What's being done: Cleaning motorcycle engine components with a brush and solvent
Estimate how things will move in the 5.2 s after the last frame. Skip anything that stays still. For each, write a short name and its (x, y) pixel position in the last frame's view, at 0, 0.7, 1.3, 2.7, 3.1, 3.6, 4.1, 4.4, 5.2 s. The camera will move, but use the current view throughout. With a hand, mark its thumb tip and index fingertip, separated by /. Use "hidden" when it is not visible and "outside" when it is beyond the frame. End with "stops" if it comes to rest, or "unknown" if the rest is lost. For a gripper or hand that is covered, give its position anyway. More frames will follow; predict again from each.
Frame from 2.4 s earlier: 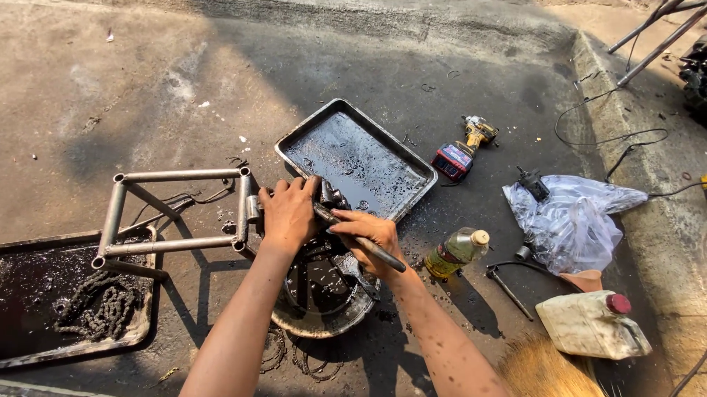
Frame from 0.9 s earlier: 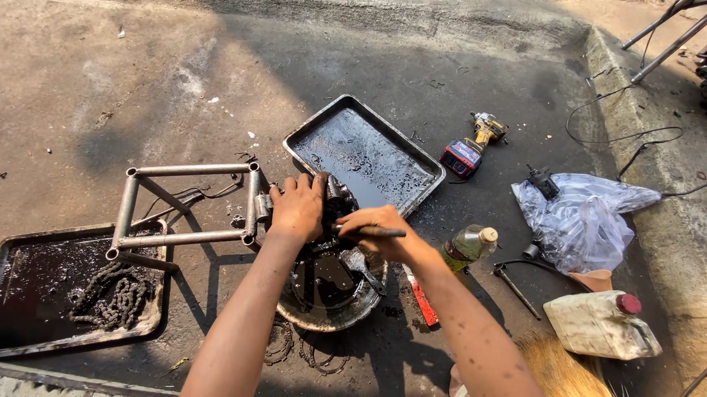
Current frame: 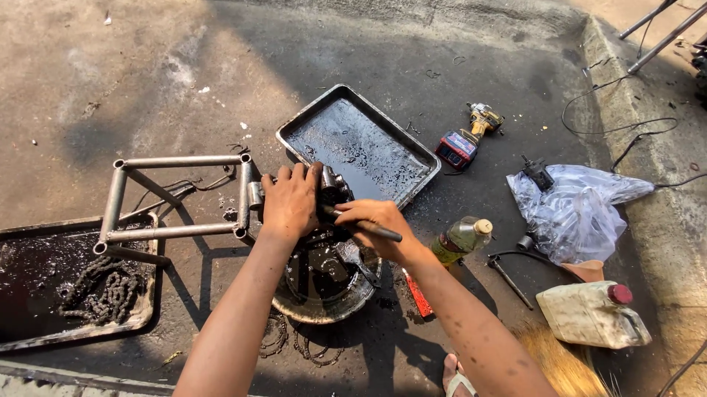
wooden-handled paintbrush: (358, 223) (330, 289) (368, 221) (372, 227) (378, 244) (335, 287) (379, 218) (380, 211) (380, 231)
left hand: (306, 197)/(317, 168) (291, 197)/(300, 175) (319, 196)/(324, 174) (326, 197)/(326, 174) (313, 201)/(313, 172) (300, 216)/(319, 168) (318, 214)/(333, 188) (313, 214)/(336, 184) (298, 207)/(317, 182)
right hand: (351, 227)/(338, 223) (337, 306)/(321, 286) (350, 215)/(348, 202) (362, 226)/(353, 213) (372, 257)/(364, 246) (341, 298)/(332, 287) (364, 212)/(365, 203) (365, 207)/(367, 198) (368, 230)/(374, 218)

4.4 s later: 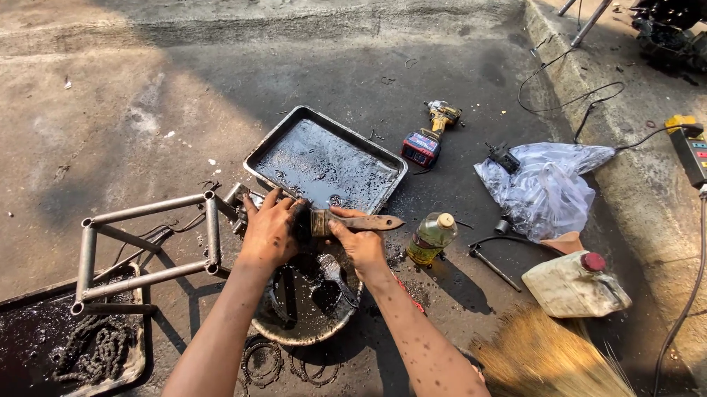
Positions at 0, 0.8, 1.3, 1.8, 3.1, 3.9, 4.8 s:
greasy metal engine casing: (276, 221) (266, 225) (273, 229) (272, 227) (262, 228) (275, 255) (285, 239)
wooden-handled paintbrush: (345, 223) (352, 242) (345, 264) (327, 273) (334, 282) (322, 297) (333, 290)
left hand: (285, 237)/(303, 203) (270, 232)/(285, 204) (273, 233)/(293, 207) (271, 235)/(286, 203) (254, 235)/(263, 203) (263, 263)/(268, 240) (320, 250)/(318, 252)
right hand: (328, 222)/(331, 213) (340, 243)/(344, 230) (326, 269)/(327, 255) (317, 268)/(313, 260) (323, 281)/(325, 271) (324, 307)/(324, 293) (339, 283)/(327, 287)

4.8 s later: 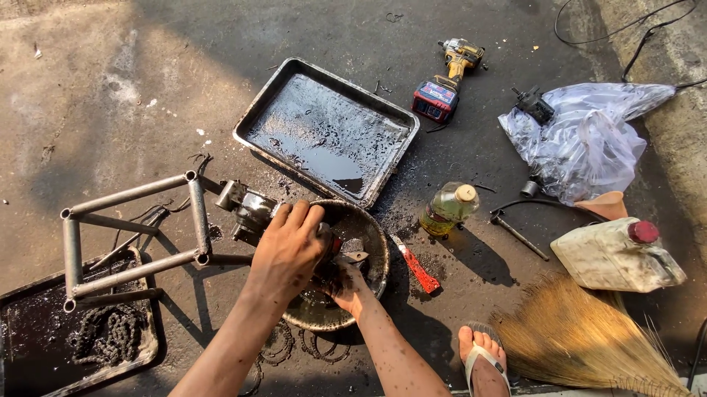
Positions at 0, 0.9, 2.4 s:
greasy metal engine casing: (271, 225) (270, 191) (279, 189)
wooden-handled paintbrush: (337, 262) (327, 273) (327, 273)
dark-handled scrub brush with pale bristles: (355, 248) (342, 270) (265, 311)
left hand: (311, 234)/(310, 236) (293, 213)/(289, 192) (288, 197)/(282, 170)
right hand: (343, 256)/(331, 259) (364, 258)/(370, 250) (343, 268)/(337, 255)

